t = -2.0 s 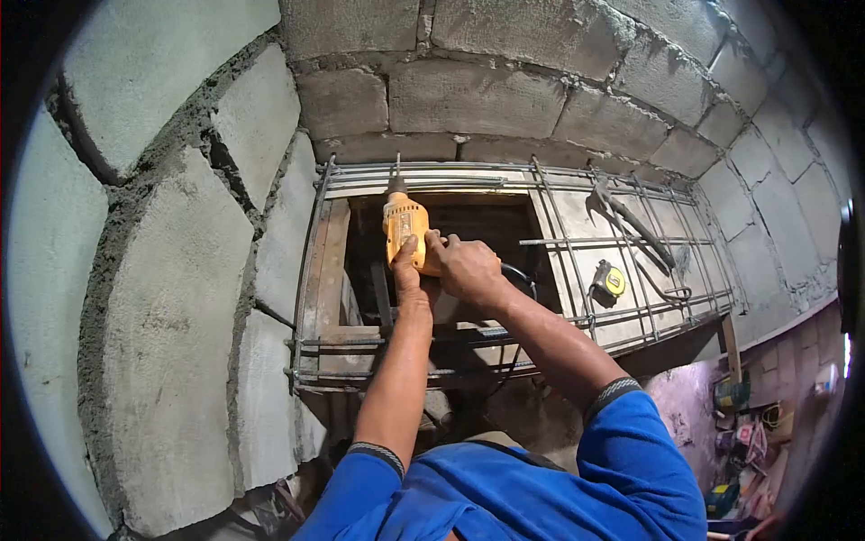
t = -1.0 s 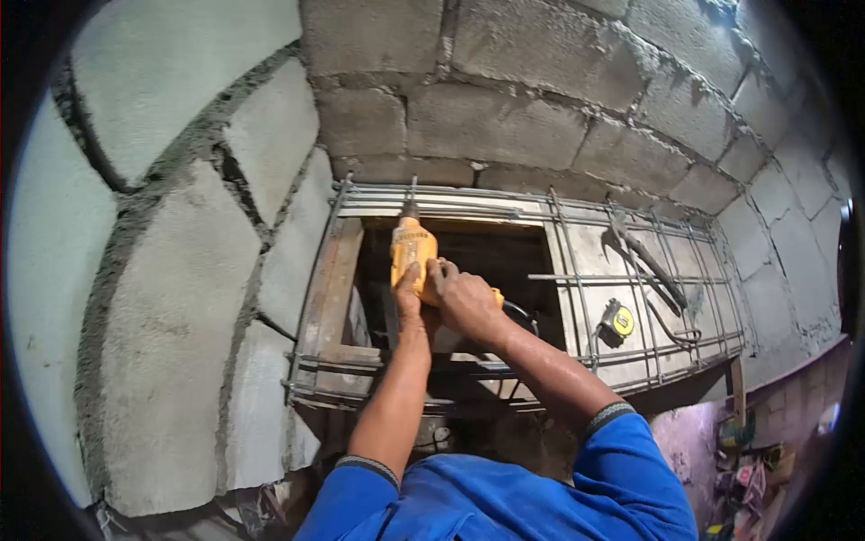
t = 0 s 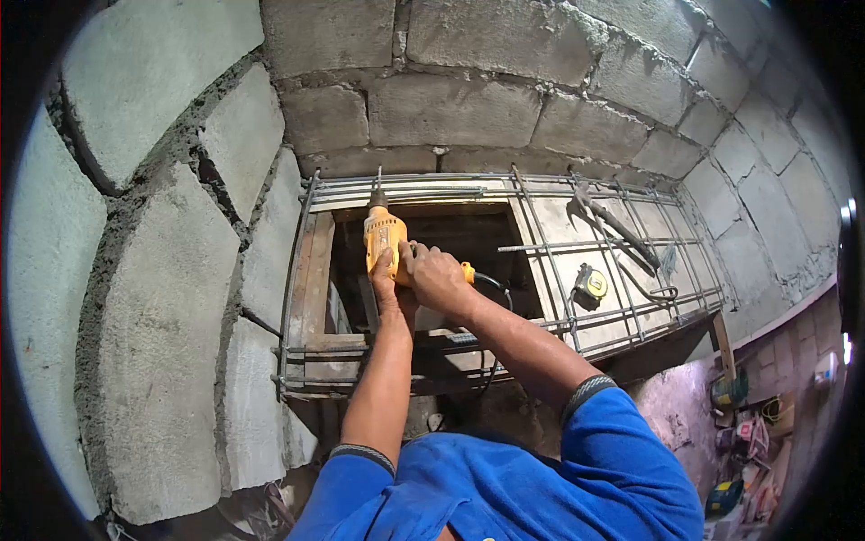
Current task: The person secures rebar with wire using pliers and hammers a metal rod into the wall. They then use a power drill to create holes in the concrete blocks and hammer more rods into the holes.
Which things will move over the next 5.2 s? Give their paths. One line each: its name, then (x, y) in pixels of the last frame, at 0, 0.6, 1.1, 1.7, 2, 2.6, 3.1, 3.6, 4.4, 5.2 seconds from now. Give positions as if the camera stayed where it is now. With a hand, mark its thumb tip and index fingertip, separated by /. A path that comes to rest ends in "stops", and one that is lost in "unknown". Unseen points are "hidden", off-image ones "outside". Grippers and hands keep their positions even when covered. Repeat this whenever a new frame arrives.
yellow corded power drill: (385, 238) (392, 237) (388, 237) (388, 236) (386, 237) (386, 233) (386, 229) (385, 225) (389, 220) (391, 217)
left hand: (387, 250)/(398, 239) (396, 250)/(405, 239) (393, 251)/(402, 237) (394, 250)/(405, 238) (392, 247)/(403, 238) (394, 243)/(403, 236) (394, 238)/(402, 232) (396, 233)/(402, 226) (401, 229)/(405, 224) (403, 225)/(404, 219)
right hand: (418, 278)/(411, 241) (429, 276)/(417, 242) (425, 275)/(413, 241) (426, 272)/(416, 243) (421, 276)/(413, 243) (424, 273)/(413, 237) (423, 272)/(412, 235) (424, 265)/(415, 230) (430, 257)/(419, 225) (430, 255)/(421, 224)

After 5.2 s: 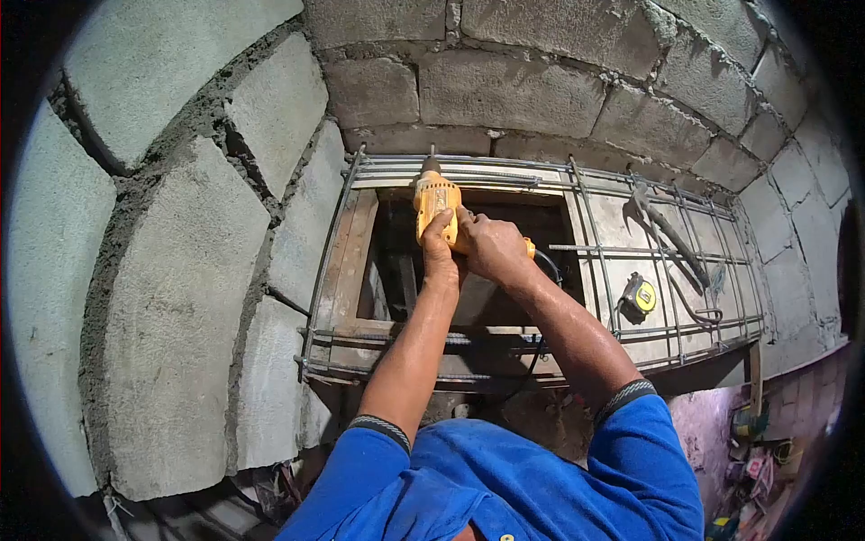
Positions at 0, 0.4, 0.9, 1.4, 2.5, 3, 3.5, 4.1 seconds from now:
yellow corded power drill: (437, 202) (437, 200) (436, 201) (437, 198) (430, 205) (458, 235) (519, 237) (527, 227)
left hand: (449, 212)/(451, 205) (448, 209)/(453, 202) (447, 209)/(450, 201) (448, 207)/(455, 200) (444, 216)/(442, 207) (466, 256)/(477, 243) (533, 255)/(537, 243) (541, 241)/(541, 231)
right hand: (476, 247)/(469, 213) (476, 247)/(466, 208) (475, 245)/(462, 204) (477, 243)/(468, 208) (459, 252)/(458, 217) (493, 301)/(487, 251) (554, 288)/(547, 246) (560, 270)/(552, 236)

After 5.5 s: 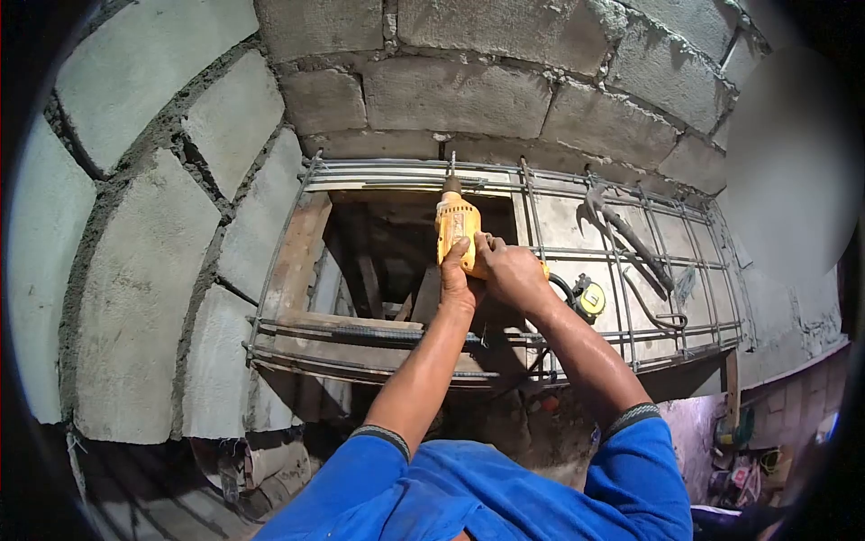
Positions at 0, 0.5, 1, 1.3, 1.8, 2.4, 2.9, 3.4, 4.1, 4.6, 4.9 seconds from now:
yellow corded power drill: (458, 225) (453, 224) (449, 223) (446, 221) (446, 219) (447, 214) (448, 204) (448, 203) (455, 203) (452, 201) (460, 205)
left hand: (466, 239)/(476, 230) (463, 235)/(472, 228) (461, 234)/(467, 225) (456, 232)/(463, 224) (455, 230)/(466, 224) (460, 225)/(465, 215) (459, 216)/(464, 208) (461, 212)/(465, 204) (468, 210)/(472, 202) (464, 208)/(465, 200) (475, 212)/(478, 206)

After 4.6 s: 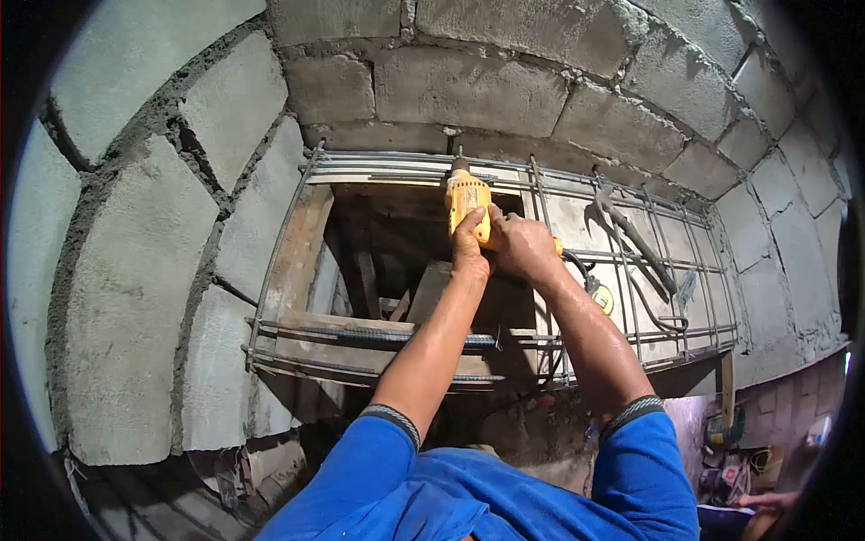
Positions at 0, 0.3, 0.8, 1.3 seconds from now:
yellow corded power drill: (468, 199) (475, 204) (470, 210) (498, 243)
left hand: (481, 207)/(480, 198) (491, 212)/(492, 205) (486, 218)/(485, 212) (457, 300)/(461, 264)
right hand: (504, 247)/(496, 208) (515, 245)/(504, 211) (504, 255)/(500, 217) (521, 329)/(518, 304)

